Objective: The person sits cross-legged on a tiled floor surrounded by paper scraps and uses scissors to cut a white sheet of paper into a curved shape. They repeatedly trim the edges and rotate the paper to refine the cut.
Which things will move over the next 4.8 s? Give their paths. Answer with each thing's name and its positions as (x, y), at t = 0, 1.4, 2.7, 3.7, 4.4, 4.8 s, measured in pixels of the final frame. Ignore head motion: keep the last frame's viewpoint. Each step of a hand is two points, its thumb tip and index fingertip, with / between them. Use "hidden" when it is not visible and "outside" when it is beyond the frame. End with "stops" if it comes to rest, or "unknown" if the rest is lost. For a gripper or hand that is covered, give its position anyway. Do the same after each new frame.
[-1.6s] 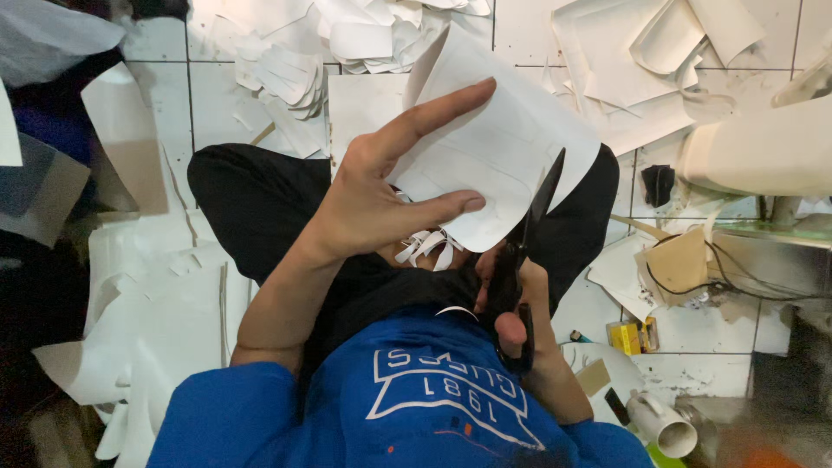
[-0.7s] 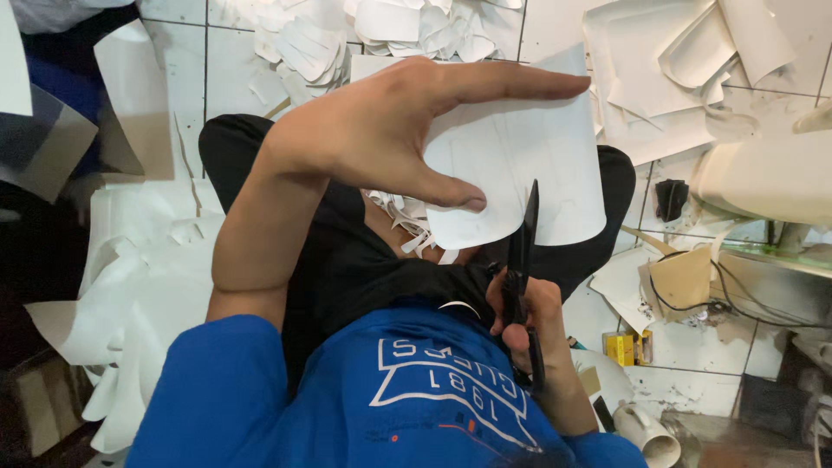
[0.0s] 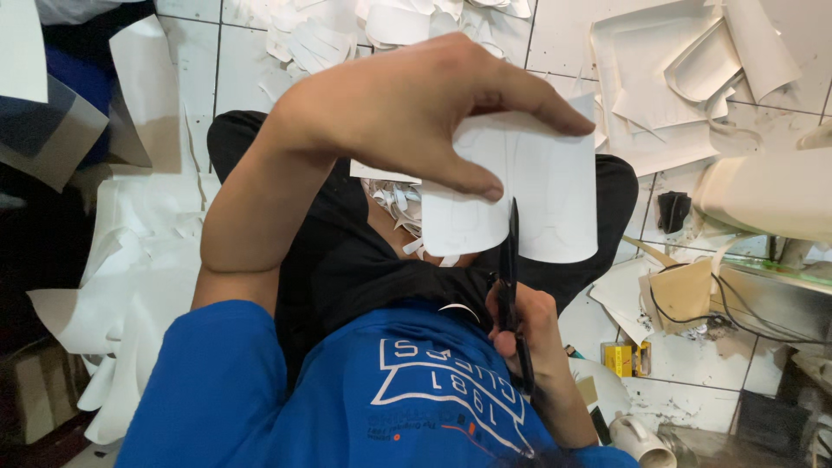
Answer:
black scissors: (510, 286) (508, 284) (625, 144) (521, 248) (498, 231) (499, 238)
large white paper sheet: (520, 182) (522, 238) (505, 166) (590, 190) stops
curved white paper cutout: hidden hidden hidden (431, 59) (473, 109) (479, 114)
left hand: (491, 197)/(585, 136) (487, 255)/(588, 200) (486, 178)/(482, 160) (455, 132)/(439, 85) (494, 177)/(470, 139) (500, 177)/(479, 140)
right hand: (507, 353)/(496, 328) (496, 343)/(485, 319) (521, 180)/(553, 168) (491, 296)/(509, 259) (478, 293)/(473, 227) (492, 311)/(478, 259)

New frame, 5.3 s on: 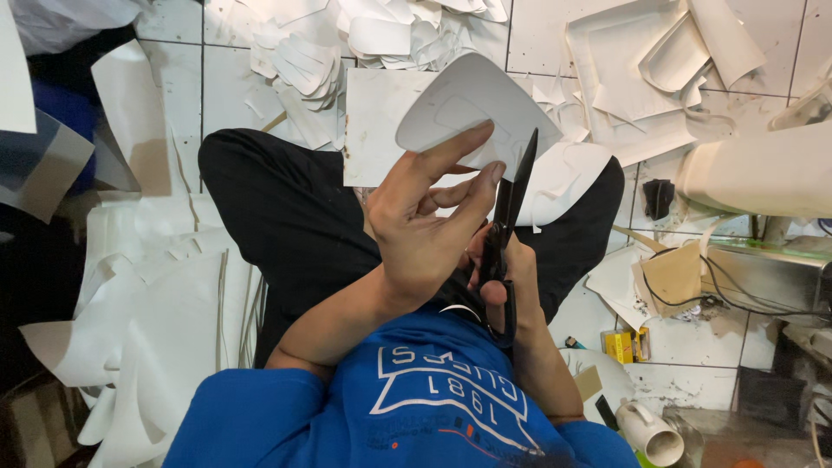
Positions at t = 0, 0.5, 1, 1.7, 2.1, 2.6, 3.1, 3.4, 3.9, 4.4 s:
black scissors: (501, 234) (506, 237) (506, 240) (509, 243) (510, 248) (515, 240) (518, 249) (520, 247) (519, 241) (520, 238)
curved white paper cutout: (477, 114) (490, 104) (521, 117) (547, 135) (553, 154) (549, 155) (548, 181) (549, 183) (543, 199) (545, 196)
left hand: (500, 180)/(477, 141) (498, 171)/(486, 113) (507, 191)/(487, 132) (492, 194)/(515, 128) (508, 204)/(523, 133) (508, 203)/(520, 126) (513, 207)/(534, 153) (520, 211)/(529, 153) (517, 187)/(511, 169) (509, 181)/(499, 166)
right hand: (502, 303)/(478, 262) (504, 307)/(489, 285) (513, 312)/(484, 273) (509, 318)/(493, 295) (519, 324)/(478, 273) (503, 311)/(491, 290) (507, 282)/(481, 276) (519, 315)/(494, 296) (536, 323)/(487, 246) (528, 311)/(489, 241)

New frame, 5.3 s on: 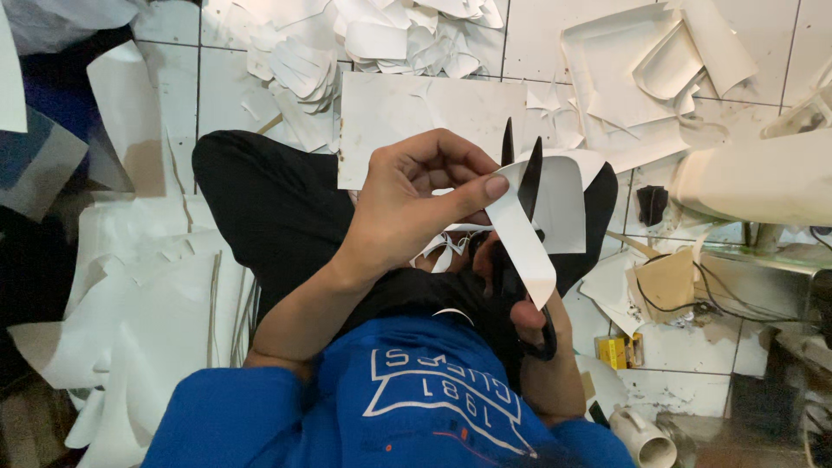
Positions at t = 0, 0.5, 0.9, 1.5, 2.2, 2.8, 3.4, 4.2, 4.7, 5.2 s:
black scissors: (516, 241) (522, 239) (514, 236) (516, 247) (511, 248) (511, 251) (487, 249) (486, 250) (497, 251) (496, 260)
curved white paper cutout: (536, 205) (554, 173) (549, 172) (539, 182) (535, 183) (535, 188) (510, 182) (482, 188) (486, 185) (497, 185)
left hand: (502, 194)/(494, 181) (513, 216)/(495, 207) (499, 197)/(484, 195) (499, 213)/(491, 211) (498, 210)/(485, 216) (499, 216)/(487, 223) (471, 204)/(461, 207) (471, 241)/(448, 154) (473, 211)/(461, 178) (475, 212)/(475, 202)
right hand: (593, 246)/(494, 256) (584, 278)/(495, 272) (551, 324)/(488, 307) (541, 331)/(491, 295) (550, 332)/(476, 293) (533, 336)/(476, 277) (537, 321)/(457, 295) (524, 327)/(483, 311) (526, 326)/(488, 305) (535, 334)/(476, 305)

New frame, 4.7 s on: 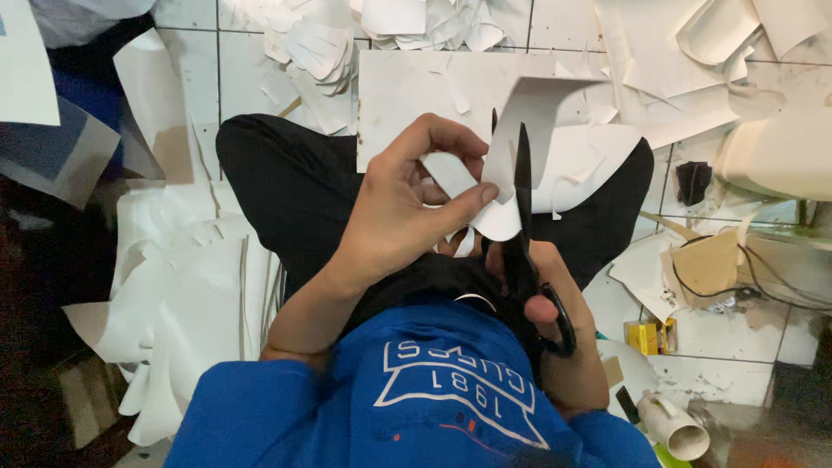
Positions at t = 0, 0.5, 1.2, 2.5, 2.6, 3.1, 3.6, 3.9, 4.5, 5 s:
black scissors: (519, 238) (519, 247) (526, 248) (523, 241) (524, 242) (531, 234) (537, 221) (536, 215) (526, 219) (516, 221)
curved white paper cutout: (507, 169) (519, 170) (527, 169) (529, 165) (531, 167) (527, 192) (518, 207) (514, 207) (466, 200) (444, 190)
left hand: (493, 197)/(480, 162) (495, 198)/(494, 188) (515, 192)/(515, 151) (518, 199)/(510, 142) (519, 198)/(516, 130) (518, 211)/(516, 153) (514, 225)/(526, 158) (507, 227)/(525, 160) (448, 216)/(501, 159) (428, 205)/(471, 154)
right hand: (548, 319)/(510, 293) (559, 325)/(498, 292) (552, 328)/(497, 292) (520, 309)/(499, 284) (520, 308)/(500, 284) (522, 300)/(499, 274) (538, 302)/(498, 284) (518, 268)/(499, 252) (533, 298)/(515, 280) (520, 284)/(517, 280)

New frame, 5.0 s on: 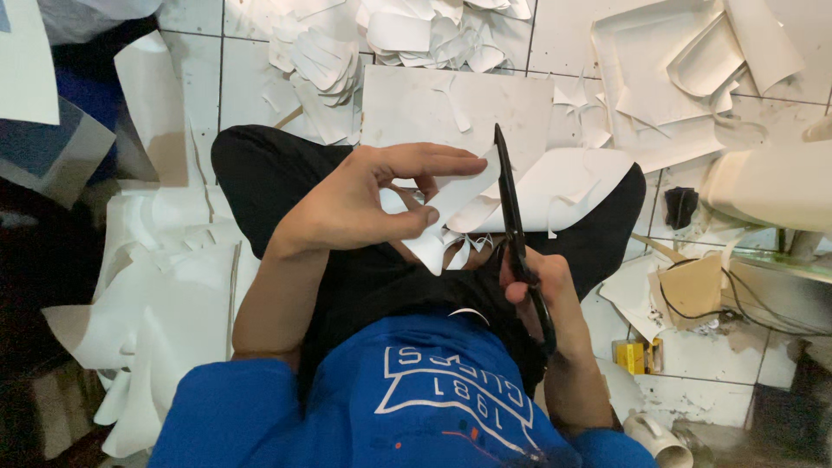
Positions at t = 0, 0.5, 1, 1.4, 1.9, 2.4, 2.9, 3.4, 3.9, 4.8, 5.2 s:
black scissors: (515, 239) (550, 203) (550, 181) (558, 194) (601, 235) (615, 234) (577, 228) (575, 161) (599, 210) (578, 195) (498, 254)
large white paper sheet: (559, 190) (559, 190) (559, 190) (559, 190) (559, 190) (563, 184) (469, 148) (475, 220) (476, 209) (445, 168) (459, 186)
curved white paper cutout: (449, 208) (459, 225) (455, 202) (307, 49) (323, 52) hidden hidden hidden hidden hidden hidden
left hand: (431, 222)/(476, 174) (460, 213)/(456, 213) (445, 211)/(454, 193) (313, 63)/(312, 48) (336, 94)/(329, 77) (529, 224)/(515, 213) (442, 167)/(474, 118) (531, 196)/(526, 273) (427, 217)/(447, 187) (441, 197)/(437, 160) (459, 210)/(444, 168)
right hand: (519, 302)/(514, 298) (470, 254)/(516, 223) (493, 195)/(519, 196) (533, 223)/(551, 206) (579, 260)/(598, 256) (593, 246)/(589, 254) (578, 258)/(547, 249) (523, 167)/(524, 152) (492, 233)/(545, 198) (531, 252)/(518, 209) (481, 303)/(462, 264)

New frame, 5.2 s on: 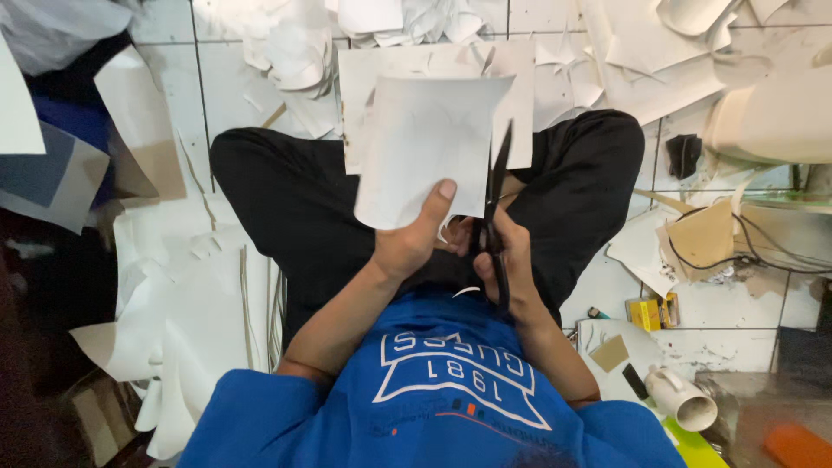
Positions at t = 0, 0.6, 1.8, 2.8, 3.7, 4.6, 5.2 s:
black scissors: (491, 218) (563, 179) (629, 136) (490, 250) (508, 262) (503, 254) (503, 254)
large white paper sheet: (429, 149) (454, 120) (551, 76) (502, 85) (513, 144) (525, 136) (515, 139)
left hand: (448, 177)/(427, 134) (464, 173)/(459, 152) (418, 76)/(412, 58) (490, 114)/(488, 58) (468, 156)/(518, 120) (491, 157)/(565, 65) (490, 159)/(556, 64)
right hand: (476, 270)/(458, 232) (527, 226)/(508, 210) (587, 113)/(608, 123) (481, 288)/(470, 255) (504, 306)/(495, 269) (506, 314)/(475, 264) (514, 326)/(477, 279)

